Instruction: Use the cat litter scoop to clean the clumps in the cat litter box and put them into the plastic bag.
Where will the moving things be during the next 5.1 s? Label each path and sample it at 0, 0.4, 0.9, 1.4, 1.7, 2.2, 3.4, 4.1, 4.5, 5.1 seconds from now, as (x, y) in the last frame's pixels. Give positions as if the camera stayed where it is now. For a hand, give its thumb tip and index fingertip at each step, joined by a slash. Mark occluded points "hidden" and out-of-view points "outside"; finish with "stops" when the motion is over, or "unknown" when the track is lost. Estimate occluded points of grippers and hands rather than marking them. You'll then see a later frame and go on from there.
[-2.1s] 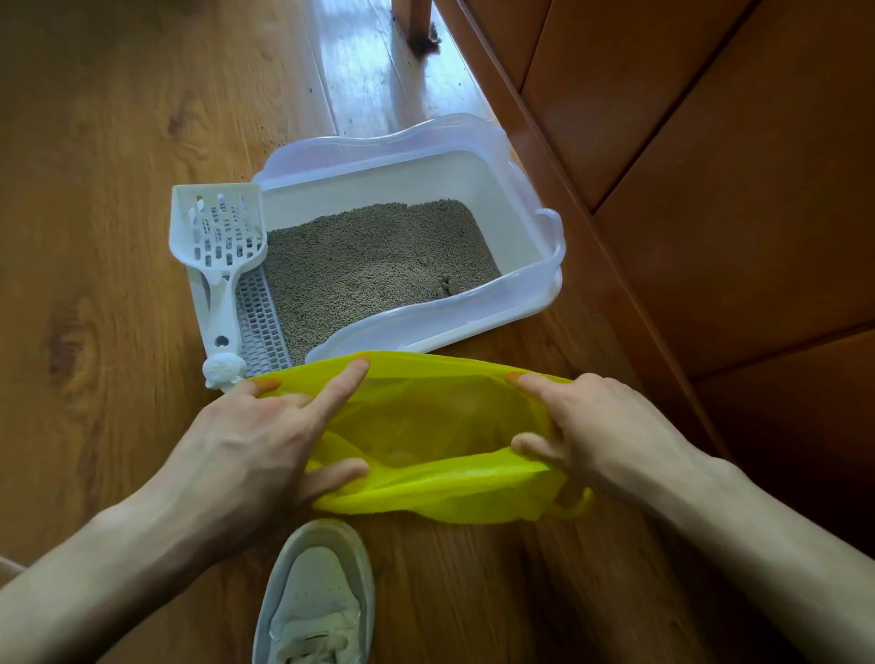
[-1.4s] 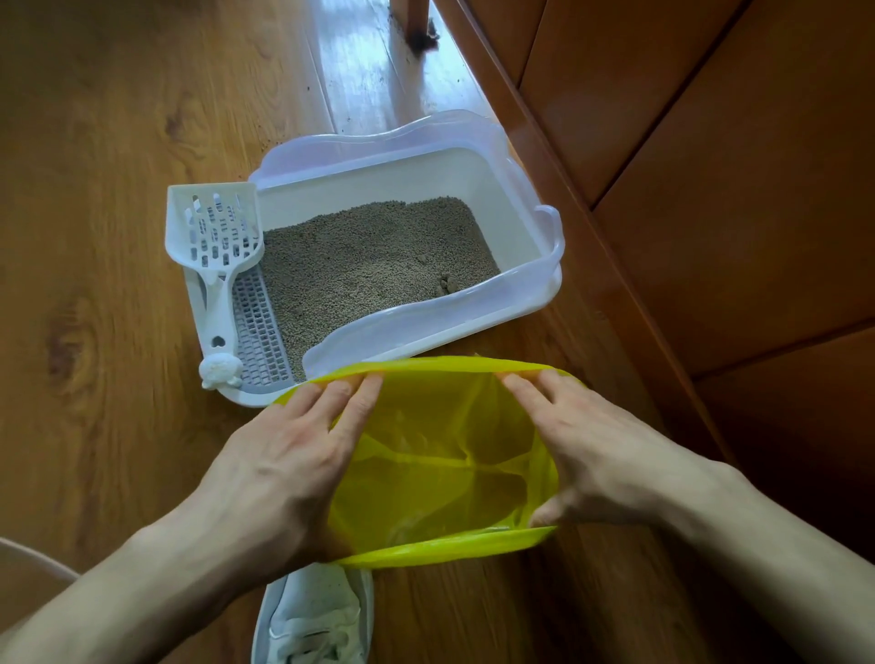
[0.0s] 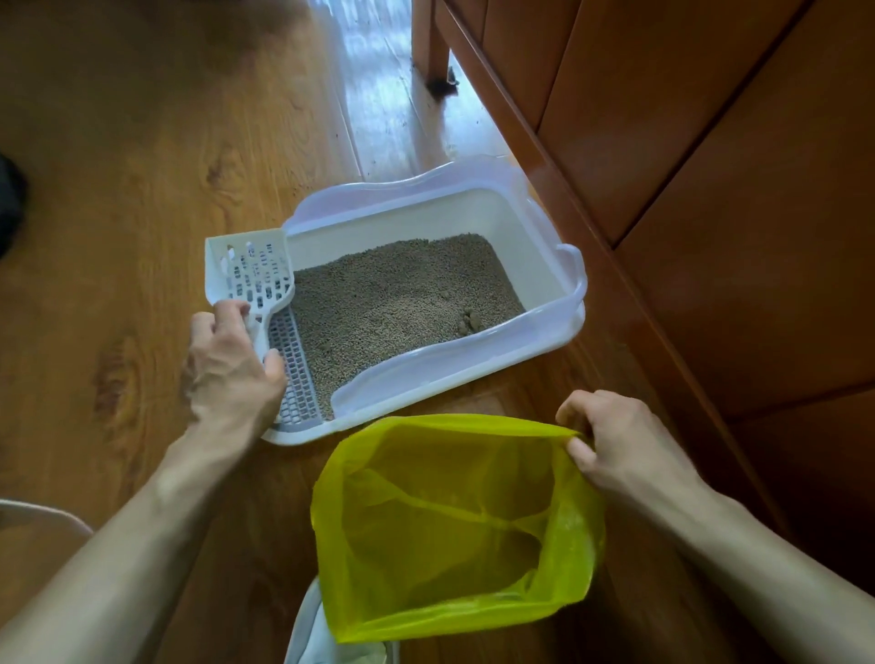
yellow plastic bag: (455, 524) (450, 524) (458, 505) (465, 485) (465, 490) (457, 502) (450, 507) (452, 519) (469, 507) (471, 508)
white slotted litter scoop: (254, 294) (387, 290) (421, 314) (484, 307) (486, 311) (437, 273) (411, 282) (469, 387) (450, 522) (447, 503)
gray litter clumps: (468, 322) (468, 322) (468, 322) (509, 306) (511, 305) (461, 269) (421, 288) (498, 376) (463, 522) (456, 496)
left hand: (270, 350)/(239, 308) (344, 329)/(344, 295) (382, 296)/(402, 297) (447, 315)/(462, 309) (448, 331)/(456, 320) (395, 296)/(399, 278) (372, 317)/(373, 296) (391, 443)/(411, 406) (373, 553)/(399, 508) (381, 520)/(394, 489)
right hand: (563, 443)/(558, 426) (560, 428)/(555, 425) (562, 429)/(555, 426) (560, 416)/(557, 414) (558, 418)/(555, 416) (550, 421)/(545, 419) (539, 410)/(539, 413) (557, 399)/(554, 403) (566, 404)/(562, 409) (559, 402)/(558, 410)

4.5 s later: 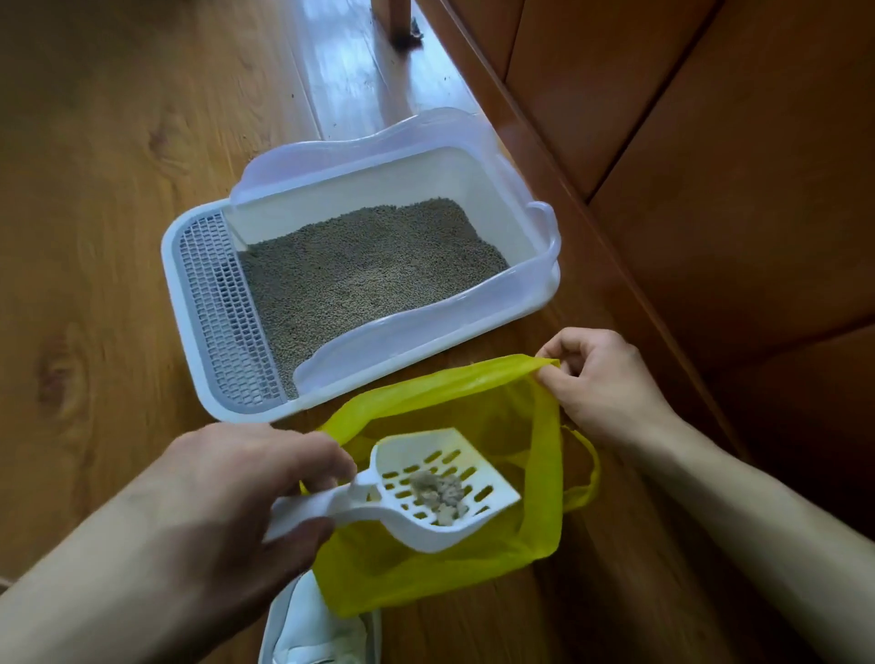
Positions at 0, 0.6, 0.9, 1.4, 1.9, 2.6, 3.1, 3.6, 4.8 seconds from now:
yellow plastic bag: (444, 479) (446, 480) (445, 476) (445, 461) (447, 446) (442, 444) (442, 439) (435, 471) (434, 467)
white slotted litter scoop: (407, 496) (405, 480) (395, 311) (368, 263) (419, 267) (448, 265) (443, 237) (421, 232) (377, 236)
gray litter clumps: (439, 494) (431, 470) (428, 460) stops
left hand: (330, 534)/(358, 485) (342, 498)/(353, 465) (310, 363)/(301, 340) (325, 274)/(326, 262) (379, 241)/(385, 238) (411, 282)/(417, 272) (397, 273)/(401, 255) (373, 283)/(375, 258) (327, 293)/(331, 272)
right hand: (541, 368)/(537, 373) (534, 367)/(533, 375) (537, 367)/(537, 375) (533, 372)/(531, 378) (529, 372)/(529, 380) (516, 368)/(516, 374) (519, 347)/(513, 339) (506, 366)/(504, 364) (507, 366)/(506, 370)

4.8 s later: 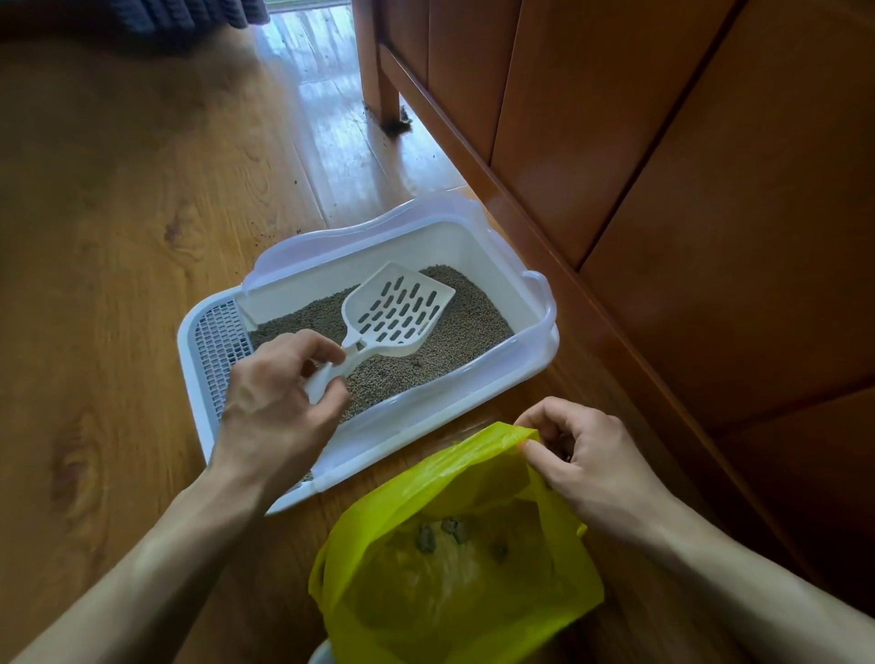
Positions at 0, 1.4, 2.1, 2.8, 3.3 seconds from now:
yellow plastic bag: (454, 550) (469, 547) (452, 529) (457, 499) (455, 502)
white slotted litter scoop: (384, 322) (434, 594) (348, 336) (429, 356) (428, 333)
left hand: (340, 379)/(343, 359) (363, 639)/(367, 611) (304, 370)/(311, 357) (389, 327)/(392, 330) (384, 359)/(391, 346)
right hand: (518, 437)/(517, 442) (531, 426)/(531, 436) (510, 419)/(511, 430) (516, 411)/(517, 422) (507, 413)/(509, 424)

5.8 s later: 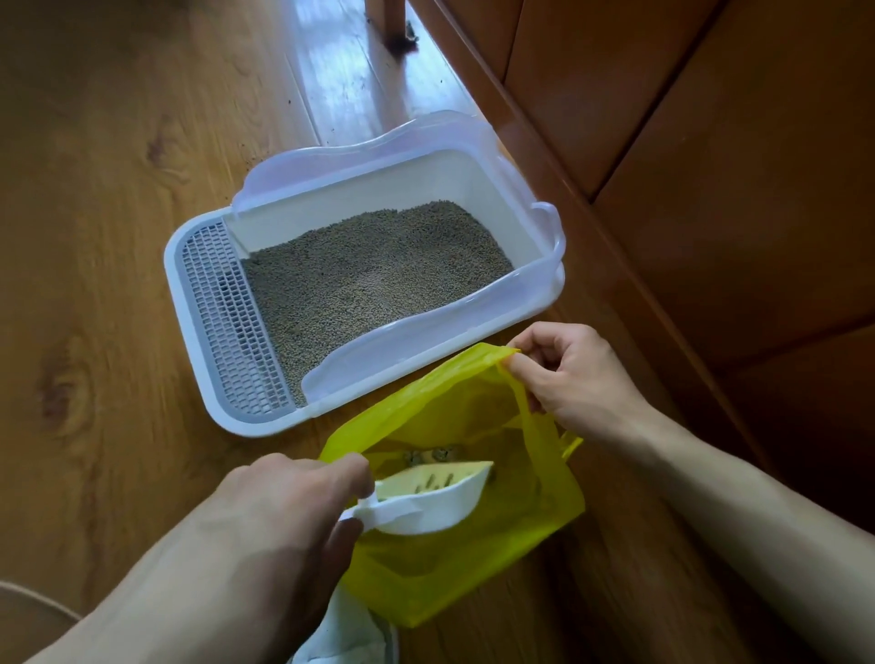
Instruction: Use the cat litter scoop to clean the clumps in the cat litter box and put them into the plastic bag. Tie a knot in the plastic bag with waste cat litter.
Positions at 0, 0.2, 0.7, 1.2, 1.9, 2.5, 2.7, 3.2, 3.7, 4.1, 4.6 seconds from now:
yellow plastic bag: (454, 476) (446, 476) (442, 480) (448, 465) (434, 476) (436, 482) (441, 488) (445, 483) (445, 432) (451, 435) (436, 441)
white slotted litter scoop: (413, 502) (408, 523) (294, 280) (300, 294) (188, 279) (186, 290) stops
gray litter clumps: (429, 456) (429, 456) (429, 456) (429, 456) (429, 456) (429, 456) (429, 456) (433, 461) (418, 433) (422, 452) (424, 449)
left hand: (387, 499)/(403, 474) (358, 548)/(377, 508) (229, 360)/(221, 334) (265, 368)/(272, 327) (220, 365)/(207, 323) (250, 370)/(217, 332) (308, 407)/(298, 392) (337, 499)/(334, 484) (360, 434)/(357, 421) (366, 430)/(366, 414) (350, 406)/(346, 370)
right hand: (506, 357)/(506, 368) (499, 358)/(502, 370) (496, 356)/(497, 370) (505, 363)/(507, 367) (478, 381)/(481, 384) (486, 381)/(489, 385) (485, 391)/(490, 384) (519, 438)/(517, 396) (549, 383)/(546, 387) (541, 398)/(548, 397) (542, 376)/(529, 378)

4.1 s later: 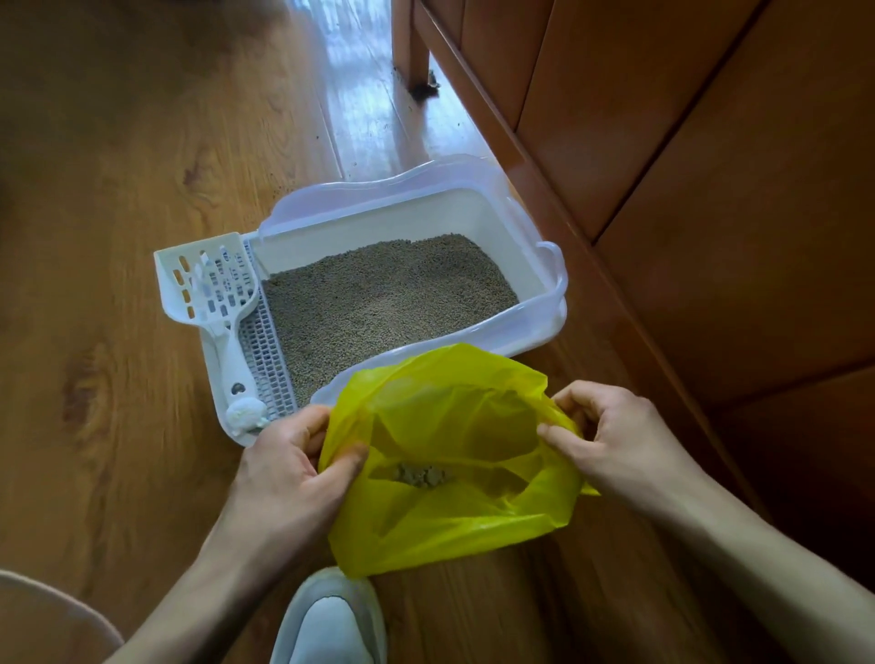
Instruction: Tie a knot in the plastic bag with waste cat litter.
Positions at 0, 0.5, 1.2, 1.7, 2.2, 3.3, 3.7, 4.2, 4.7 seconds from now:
yellow plastic bag: (448, 459) (434, 463) (440, 482) (438, 486) (457, 428) (438, 460) (424, 464) (427, 470) (424, 476)
left hand: (369, 449)/(370, 434) (356, 424)/(353, 391) (355, 474)/(347, 445) (347, 466)/(350, 455) (349, 418)/(366, 422) (267, 433)/(264, 418) (287, 421)/(282, 423) (341, 397)/(331, 391) (321, 424)/(293, 411)
right hand: (537, 428)/(544, 427) (538, 407)/(526, 408) (518, 454)/(526, 389) (542, 411)/(533, 418) (550, 378)/(541, 357) (589, 403)/(590, 419) (561, 417)/(539, 414) (512, 412)/(535, 403) (532, 417)/(548, 413)

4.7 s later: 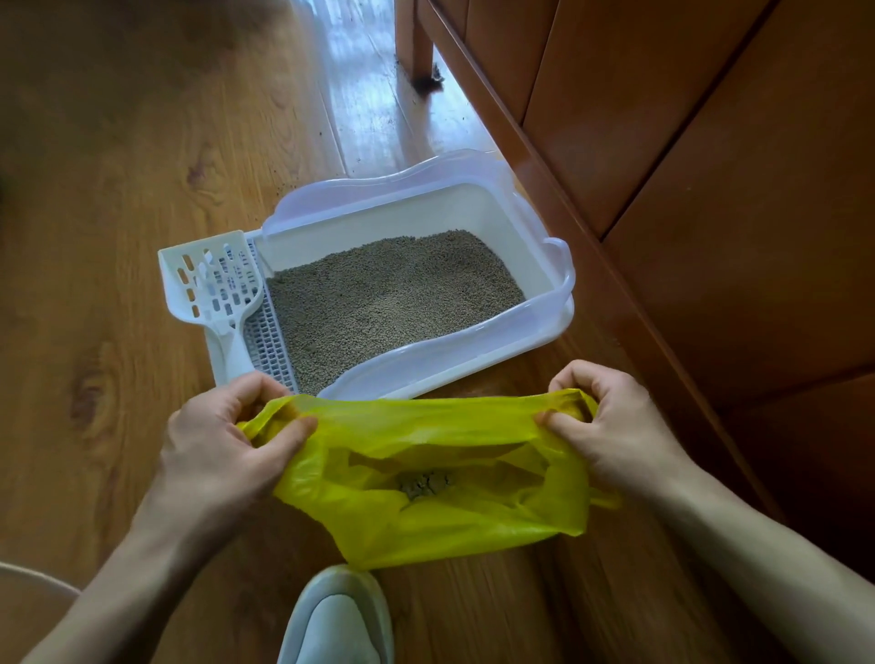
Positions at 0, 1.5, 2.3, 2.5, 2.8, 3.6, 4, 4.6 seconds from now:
yellow plastic bag: (431, 476) (418, 462) (424, 443) (424, 442) (423, 438) (411, 453) (434, 425) (424, 508)
left hand: (327, 424)/(299, 411) (283, 423)/(257, 422) (322, 512)/(310, 363) (313, 533)/(322, 385) (283, 497)/(303, 433) (288, 444)/(280, 408) (353, 432)/(343, 369) (258, 447)/(245, 327)
right hand: (539, 416)/(556, 412) (577, 416)/(585, 416) (546, 462)/(540, 400) (548, 441)/(551, 397) (567, 436)/(569, 410) (570, 381)/(577, 396) (581, 346)/(578, 351) (524, 328)/(522, 262)

